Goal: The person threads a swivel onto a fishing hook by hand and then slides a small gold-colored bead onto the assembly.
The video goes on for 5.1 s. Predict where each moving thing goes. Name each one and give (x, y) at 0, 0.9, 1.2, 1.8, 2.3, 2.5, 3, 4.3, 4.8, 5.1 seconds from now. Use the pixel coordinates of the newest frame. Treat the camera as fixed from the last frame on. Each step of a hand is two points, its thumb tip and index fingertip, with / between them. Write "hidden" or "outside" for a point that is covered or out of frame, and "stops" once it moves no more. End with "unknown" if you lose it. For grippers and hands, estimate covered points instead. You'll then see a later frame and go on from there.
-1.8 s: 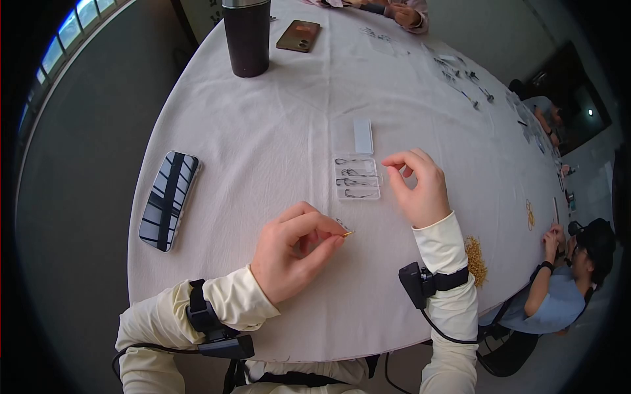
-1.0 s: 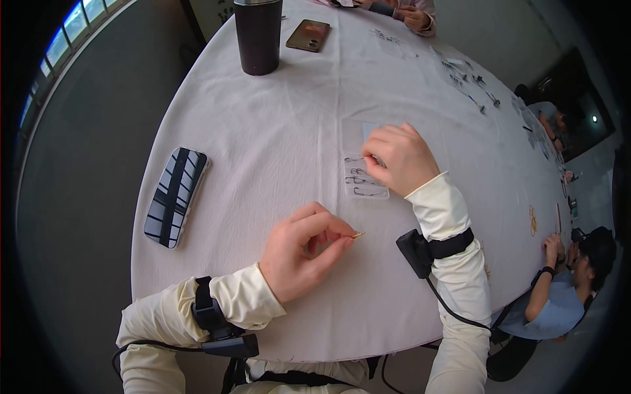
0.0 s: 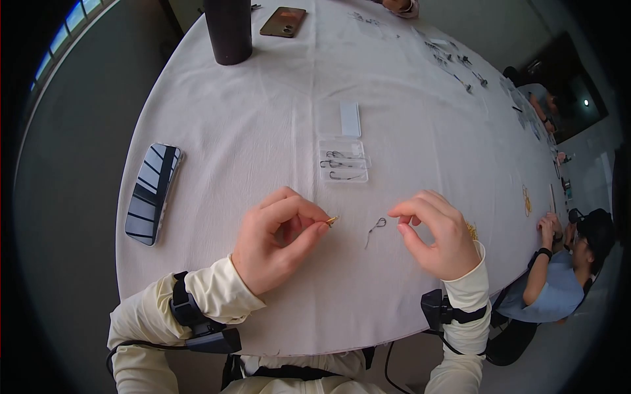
small gold swivel: (332, 220) (331, 224) (332, 225) (337, 237) (337, 239) hidden hidden (331, 230) (324, 223) (325, 221)
dark metal fishing hook: (385, 221) (345, 225) (343, 229) (341, 236) (339, 234) (339, 235) (339, 237) (337, 221) (323, 208) (323, 206)
left hand: (320, 228)/(322, 225) (320, 234)/(321, 228) (322, 236)/(323, 229) (327, 243)/(331, 234) (326, 236)/(328, 235) (327, 241)/(327, 236) (327, 241)/(324, 241) (329, 212)/(329, 230) (315, 202)/(318, 219) (314, 201)/(317, 215)
right hand: (402, 227)/(397, 218) (359, 237)/(369, 236) unknown

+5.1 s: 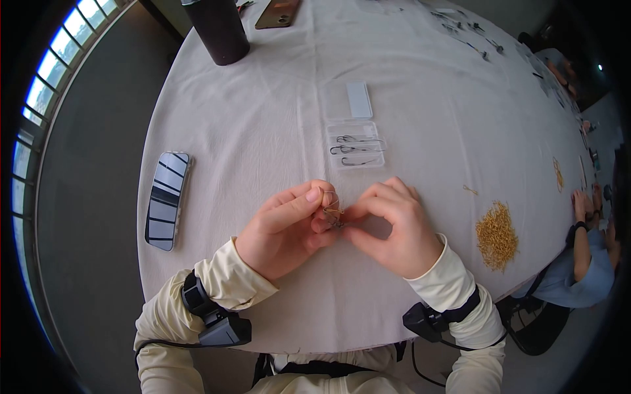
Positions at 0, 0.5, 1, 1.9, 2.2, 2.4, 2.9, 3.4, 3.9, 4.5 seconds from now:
dark metal fishing hook: (329, 194) (329, 194) (328, 193) (352, 209) (352, 217) (351, 223) (357, 229) (357, 227) stops
left hand: (317, 189)/(322, 204) (314, 188)/(321, 202) (312, 186)/(319, 200) (340, 218)/(338, 219) (341, 223)/(340, 219) (339, 230)/(338, 220) (347, 234)/(347, 224) (341, 226)/(346, 224) (343, 227)/(338, 221) (349, 234)/(343, 226)
right hand: (350, 231)/(350, 220) (348, 229)/(352, 220) (356, 226)/(362, 219) (368, 224)/(376, 223) (366, 230)/(375, 228) (367, 230)/(373, 228) (371, 233)/(378, 231) (368, 232)/(377, 231) (367, 231)/(377, 231) (365, 232)/(371, 231)

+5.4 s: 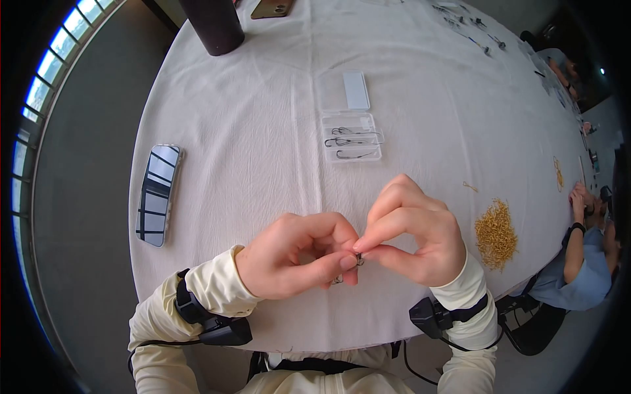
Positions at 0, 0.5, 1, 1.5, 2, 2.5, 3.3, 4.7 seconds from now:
dark metal fishing hook: (359, 258) (359, 228) (353, 220) (353, 214) (358, 212) (351, 215) (356, 231) (356, 231)
left hand: (349, 257)/(352, 260) (341, 236)/(335, 238) (343, 241)/(342, 236) (345, 237)/(341, 226) (345, 233)/(341, 221) (333, 222)/(333, 213) (338, 234)/(341, 223) (333, 235)/(336, 231)
right hand: (367, 247)/(362, 243) (376, 230)/(384, 229) (369, 225)/(381, 230) (363, 224)/(375, 227) (367, 224)/(381, 229) (363, 221)/(359, 218) (348, 242)/(366, 235) (361, 244)/(365, 227)

